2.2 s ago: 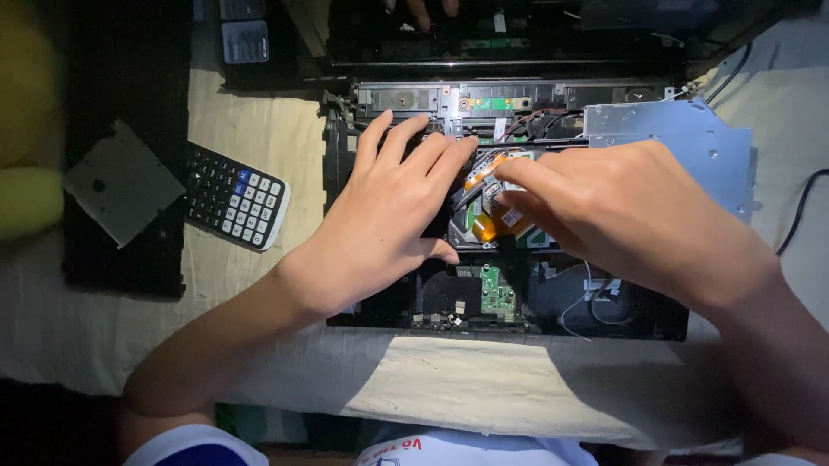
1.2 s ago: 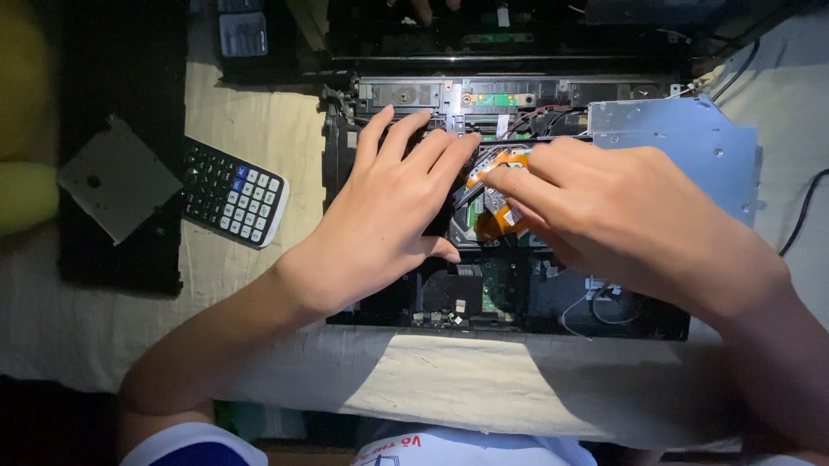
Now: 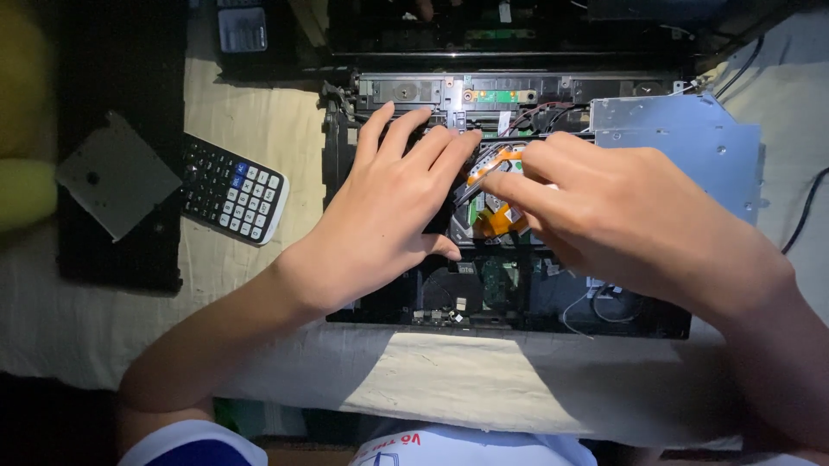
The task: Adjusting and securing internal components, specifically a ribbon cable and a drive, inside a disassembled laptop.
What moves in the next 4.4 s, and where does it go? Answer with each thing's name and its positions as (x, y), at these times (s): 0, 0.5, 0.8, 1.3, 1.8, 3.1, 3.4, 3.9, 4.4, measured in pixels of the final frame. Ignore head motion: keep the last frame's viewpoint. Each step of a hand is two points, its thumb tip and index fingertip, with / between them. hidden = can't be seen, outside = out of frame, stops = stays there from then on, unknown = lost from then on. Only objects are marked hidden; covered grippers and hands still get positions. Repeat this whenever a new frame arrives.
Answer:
right hand: (541, 200)/(505, 188) (516, 201)/(512, 199) (551, 193)/(498, 192) (542, 190)/(504, 190) (523, 213)/(489, 186) (515, 180)/(502, 159) (501, 178)/(493, 163) (503, 180)/(496, 161) (520, 180)/(482, 167)

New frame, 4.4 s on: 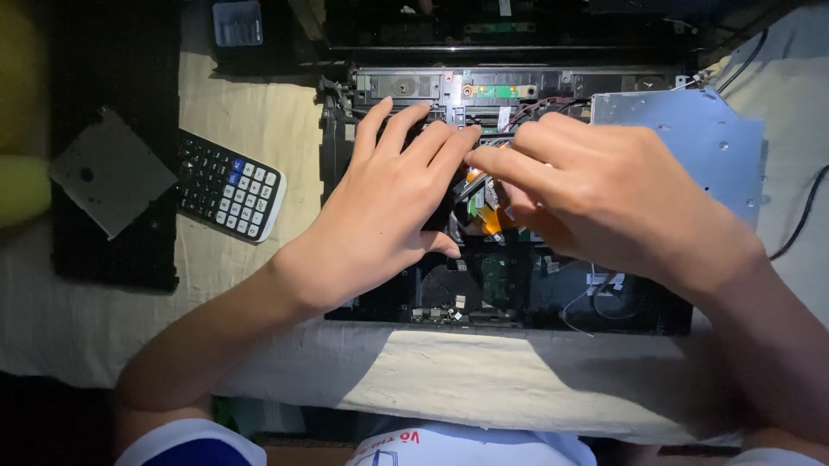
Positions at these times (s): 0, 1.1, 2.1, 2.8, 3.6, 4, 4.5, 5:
right hand: (521, 176)/(483, 163) (525, 165)/(505, 142) (512, 176)/(517, 154) (528, 166)/(502, 137) (523, 177)/(513, 151) (522, 169)/(515, 159) (526, 172)/(499, 147) (518, 175)/(510, 165)

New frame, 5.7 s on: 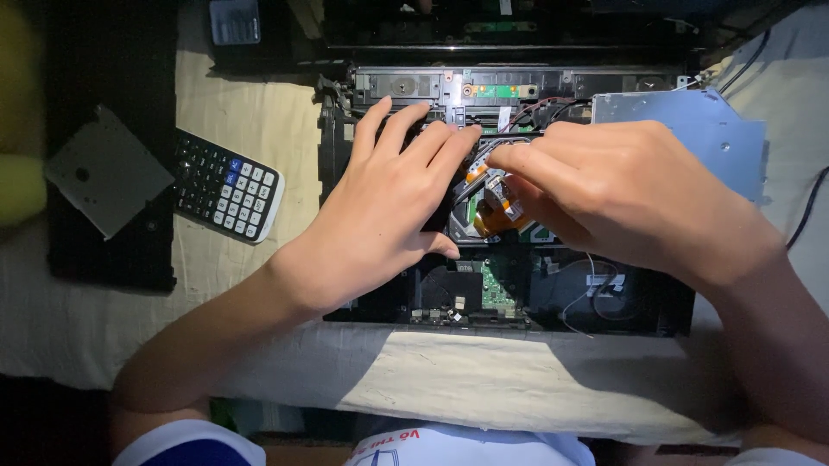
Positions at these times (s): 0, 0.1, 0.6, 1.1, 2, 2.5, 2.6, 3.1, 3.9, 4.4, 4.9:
right hand: (519, 176)/(511, 171) (518, 176)/(514, 171) outside outside (535, 180)/(491, 131) (523, 174)/(481, 131) (524, 171)/(482, 131) (521, 169)/(481, 137) (506, 178)/(485, 140) (508, 175)/(485, 141) (517, 172)/(473, 134)

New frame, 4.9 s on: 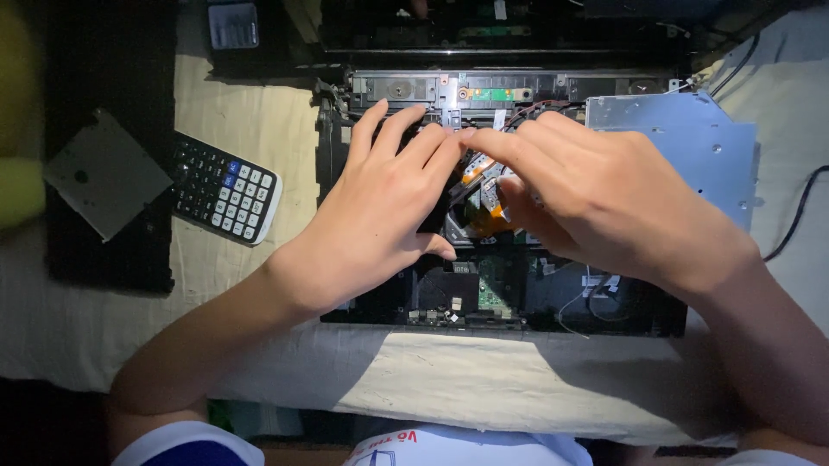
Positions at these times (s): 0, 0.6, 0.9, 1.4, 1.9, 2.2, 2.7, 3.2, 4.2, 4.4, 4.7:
small white screwdriver: hidden (535, 202) (532, 204) hidden hidden hidden (529, 206) (532, 207) (502, 185) (508, 162) (501, 169)
right hand: (511, 174)/(467, 136) (510, 188)/(473, 153) (503, 187)/(470, 153) (499, 190)/(473, 159) (500, 186)/(473, 154) (501, 188)/(473, 158) (501, 189)/(474, 162) (507, 193)/(474, 166) (493, 197)/(483, 165) (499, 170)/(487, 139) (483, 172)/(472, 147)

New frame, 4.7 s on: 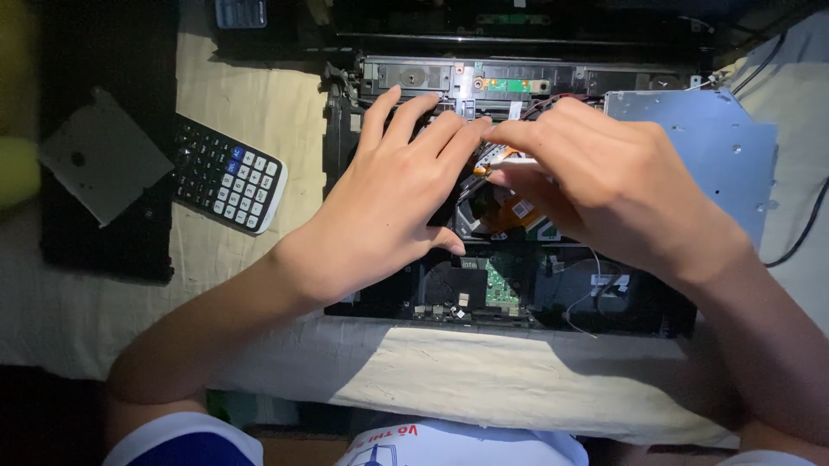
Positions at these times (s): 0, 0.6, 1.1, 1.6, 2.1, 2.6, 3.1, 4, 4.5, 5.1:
small white screwdriver: (518, 163) (509, 163) (509, 161) (507, 164) (503, 180) (491, 183) (500, 181) (536, 159) (526, 148) (524, 152)
left hand: (464, 254)/(485, 132) (465, 251)/(483, 126) (463, 252)/(475, 133) (462, 250)/(479, 130) (462, 254)/(483, 126) (463, 251)/(478, 134) (457, 168)/(479, 135) (469, 180)/(481, 134) stops
right hand: (500, 166)/(489, 139) (497, 161)/(479, 135) (504, 161)/(476, 132) (503, 166)/(473, 140) (499, 182)/(469, 152) (497, 182)/(464, 149) (487, 188)/(466, 149) (530, 153)/(503, 120) (505, 156)/(500, 123) (527, 149)/(492, 130)

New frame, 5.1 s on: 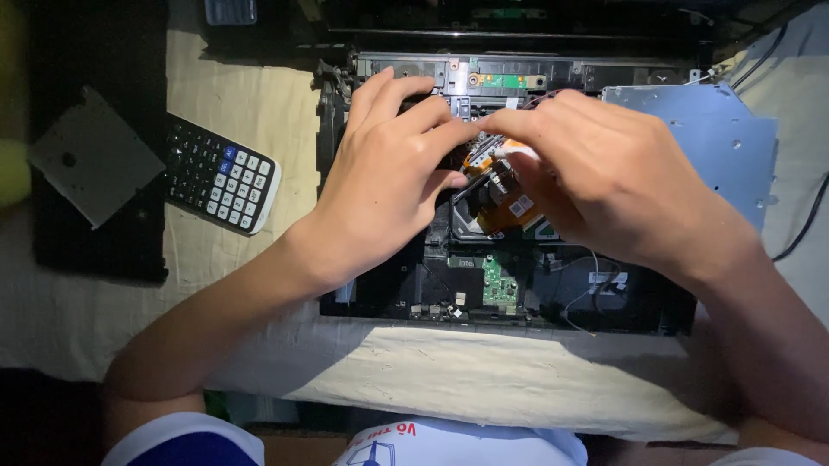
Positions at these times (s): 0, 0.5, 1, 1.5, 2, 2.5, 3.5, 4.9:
small white screwdriver: (519, 149) (532, 161) (513, 162) (507, 159) (505, 160) (502, 161) (565, 139) (488, 145)
left hand: (462, 177)/(481, 126) (463, 180)/(475, 132) (464, 182)/(475, 132) (462, 183)/(474, 133) (465, 182)/(477, 132) (465, 181)/(477, 130) (464, 182)/(475, 129) (470, 182)/(471, 94)
right hand: (523, 147)/(487, 127) (538, 172)/(506, 138) (530, 173)/(502, 148) (505, 163)/(505, 151) (525, 174)/(497, 151) (513, 165)/(498, 144) (563, 149)/(537, 110) (510, 152)/(512, 149)

